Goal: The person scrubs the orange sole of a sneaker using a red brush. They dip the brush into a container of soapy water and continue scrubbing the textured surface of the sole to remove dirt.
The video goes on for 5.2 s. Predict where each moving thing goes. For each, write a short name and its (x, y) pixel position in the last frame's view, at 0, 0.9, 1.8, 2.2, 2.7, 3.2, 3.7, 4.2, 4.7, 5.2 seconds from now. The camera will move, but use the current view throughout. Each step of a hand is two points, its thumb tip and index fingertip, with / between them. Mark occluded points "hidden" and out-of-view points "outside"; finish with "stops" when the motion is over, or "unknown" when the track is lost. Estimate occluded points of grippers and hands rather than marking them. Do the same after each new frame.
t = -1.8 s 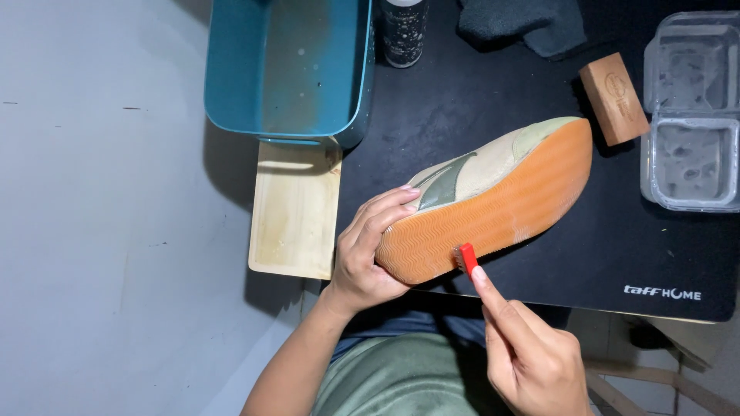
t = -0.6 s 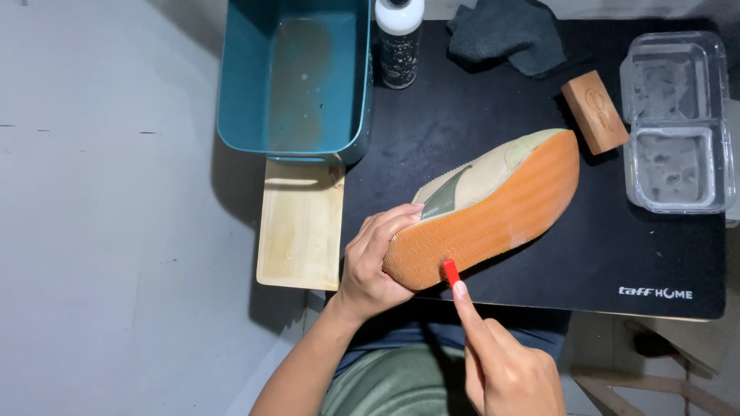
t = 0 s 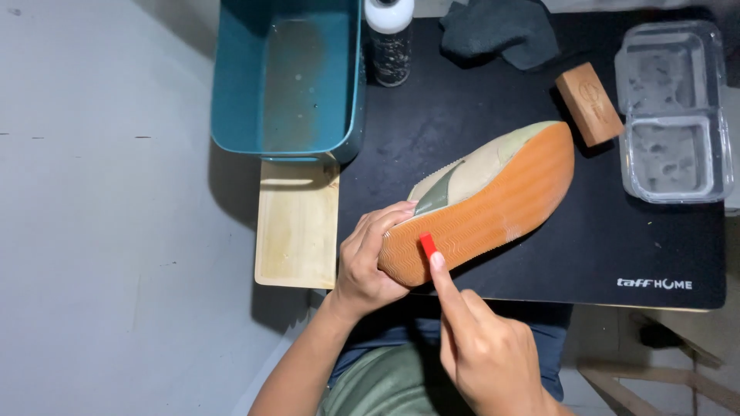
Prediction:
small red brush: (432, 253) (416, 269) (429, 285) (439, 287) (446, 284) (454, 282) (460, 275) (472, 271) (481, 260) (492, 253)
left hand: (425, 251)/(405, 216) (421, 252)/(403, 213) (435, 262)/(404, 211) (437, 260)/(403, 209) stops
right hand: (458, 308)/(437, 260) (450, 332)/(423, 277) (473, 337)/(438, 287) (485, 340)/(449, 289) (489, 336)/(453, 287) (496, 326)/(464, 285) (501, 323)/(470, 279) (506, 314)/(482, 275) (518, 304)/(492, 263) (534, 301)/(502, 254)

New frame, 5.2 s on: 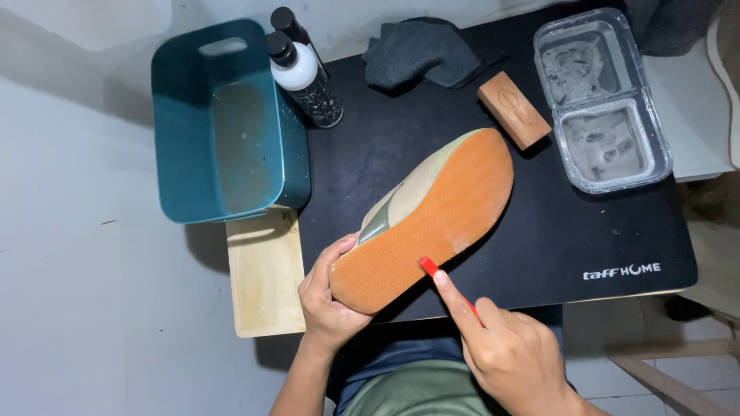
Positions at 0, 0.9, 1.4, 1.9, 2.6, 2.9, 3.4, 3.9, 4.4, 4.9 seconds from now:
beige sneaker with orange sole: (427, 218) (427, 216) (428, 215) (431, 210) (432, 210) (432, 210) (447, 204) (452, 204) (452, 204) (448, 209)
small red brush: (436, 273) (446, 249) (478, 189) (494, 226) (485, 239) (480, 232) (467, 253) (464, 304) (460, 330) (483, 247)
left hand: (387, 283)/(350, 241) (388, 279)/(348, 241) (392, 282)/(346, 238) (398, 277)/(353, 235) (399, 278)/(353, 236) (400, 280)/(352, 235) (422, 281)/(411, 265) (447, 294)/(454, 295) (447, 315)/(446, 324) (439, 307)/(386, 254)
right hand: (486, 313)/(442, 273) (496, 293)/(450, 248) (500, 231)/(488, 188) (520, 249)/(495, 212) (508, 263)/(487, 227) (499, 259)/(486, 220) (486, 276)/(477, 250) (481, 325)/(469, 298) (474, 352)/(461, 322) (511, 282)/(497, 245)

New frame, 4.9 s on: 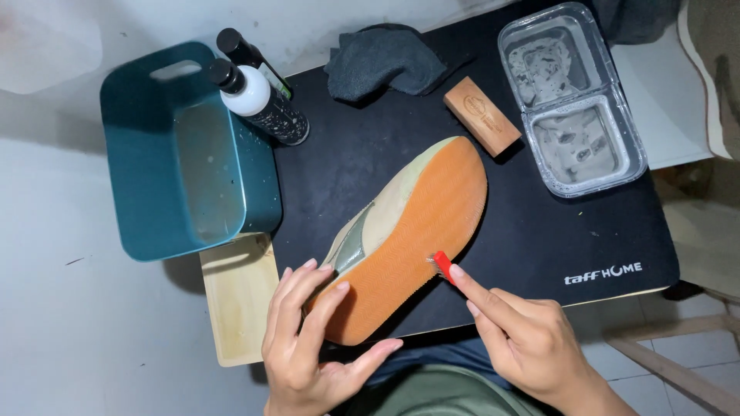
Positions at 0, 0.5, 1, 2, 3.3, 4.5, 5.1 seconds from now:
small red brush: (447, 269) (439, 266) (432, 269) (393, 220) (412, 240) (412, 232) (443, 258)
left hand: (402, 338)/(343, 287) (399, 322)/(329, 268) (369, 301)/(329, 269) (358, 313)/(333, 269) (367, 310)/(337, 269) (363, 307)/(332, 267) (370, 311)/(332, 271)
right hand: (479, 304)/(460, 269) (470, 300)/(446, 268) (471, 300)/(438, 272) (441, 269)/(398, 223) (457, 294)/(419, 243) (462, 285)/(419, 234) (495, 308)/(446, 255)

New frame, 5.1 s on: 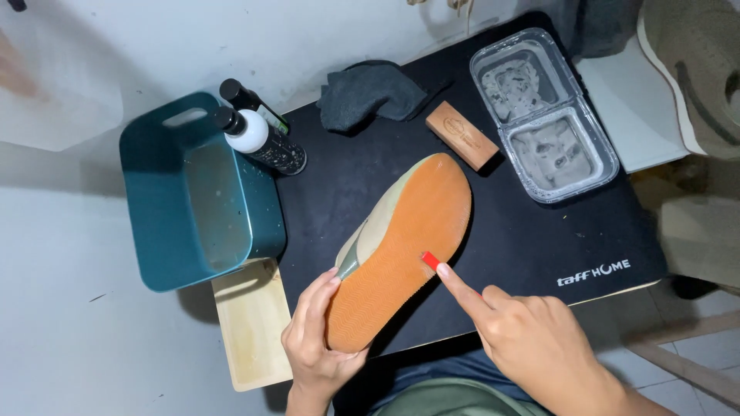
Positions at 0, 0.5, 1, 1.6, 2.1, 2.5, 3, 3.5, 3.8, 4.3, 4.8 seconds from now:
small red brush: (437, 266) (442, 259) (440, 251) (413, 214) (417, 206) (443, 225) (448, 220) (453, 218) (433, 190) (453, 201) (460, 209)
right hand: (490, 310)/(439, 262) (494, 304)/(446, 257) (490, 296)/(442, 250) (461, 259)/(416, 214) (468, 256)/(421, 205) (490, 272)/(443, 221) (493, 271)/(449, 219) (497, 262)/(453, 216) (478, 232)/(432, 188) (489, 245)/(454, 200) (494, 252)/(461, 207)

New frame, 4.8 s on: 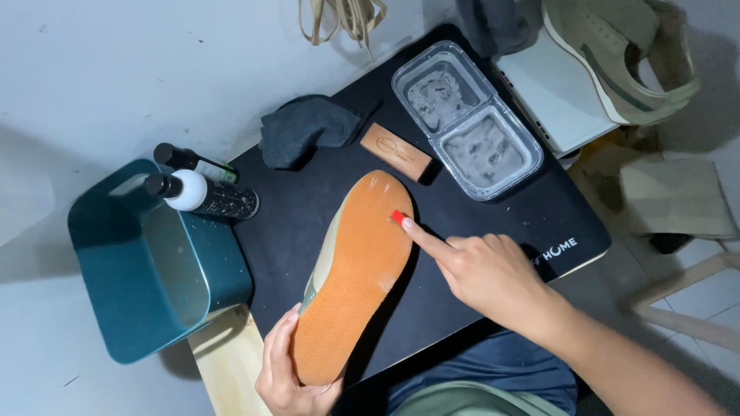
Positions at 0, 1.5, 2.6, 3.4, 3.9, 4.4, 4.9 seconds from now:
small red brush: (402, 221) (400, 237) (408, 259) (400, 264) (409, 266) (412, 268) (422, 273)
right hand: (443, 255)/(402, 219) (445, 275)/(401, 235) (453, 304)/(411, 259) (467, 297)/(405, 262) (480, 290)/(414, 264) (481, 296)/(421, 268) (475, 300)/(430, 272)

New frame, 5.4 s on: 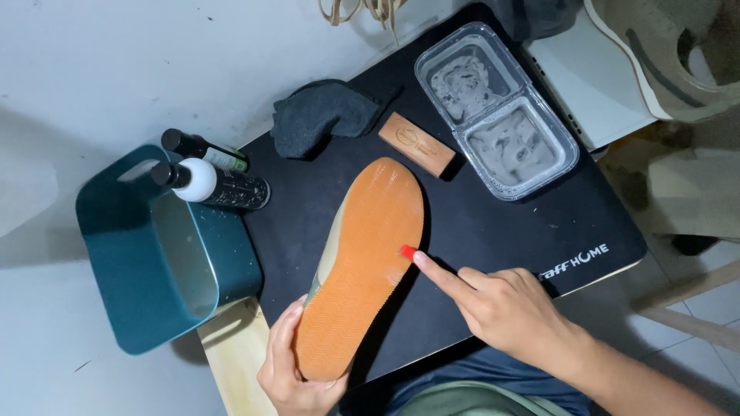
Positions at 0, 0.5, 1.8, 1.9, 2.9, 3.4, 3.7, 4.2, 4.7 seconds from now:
small red brush: (413, 254) (444, 260) (394, 269) (410, 277) (411, 291) (378, 278) (367, 267) (360, 257) (366, 254)
left hand: (352, 342)/(297, 311) (345, 343)/(290, 307) (342, 339)/(290, 308) (345, 338)/(293, 308) (339, 336)/(284, 305) (340, 333)/(292, 309) (334, 336)/(290, 311) stops
right hand: (465, 282)/(417, 254) (487, 290)/(452, 258) (464, 293)/(398, 270) (480, 304)/(416, 277) (469, 318)/(419, 293) (449, 308)/(383, 277) (439, 295)/(371, 265) (424, 291)/(366, 258) (426, 286)/(371, 255)

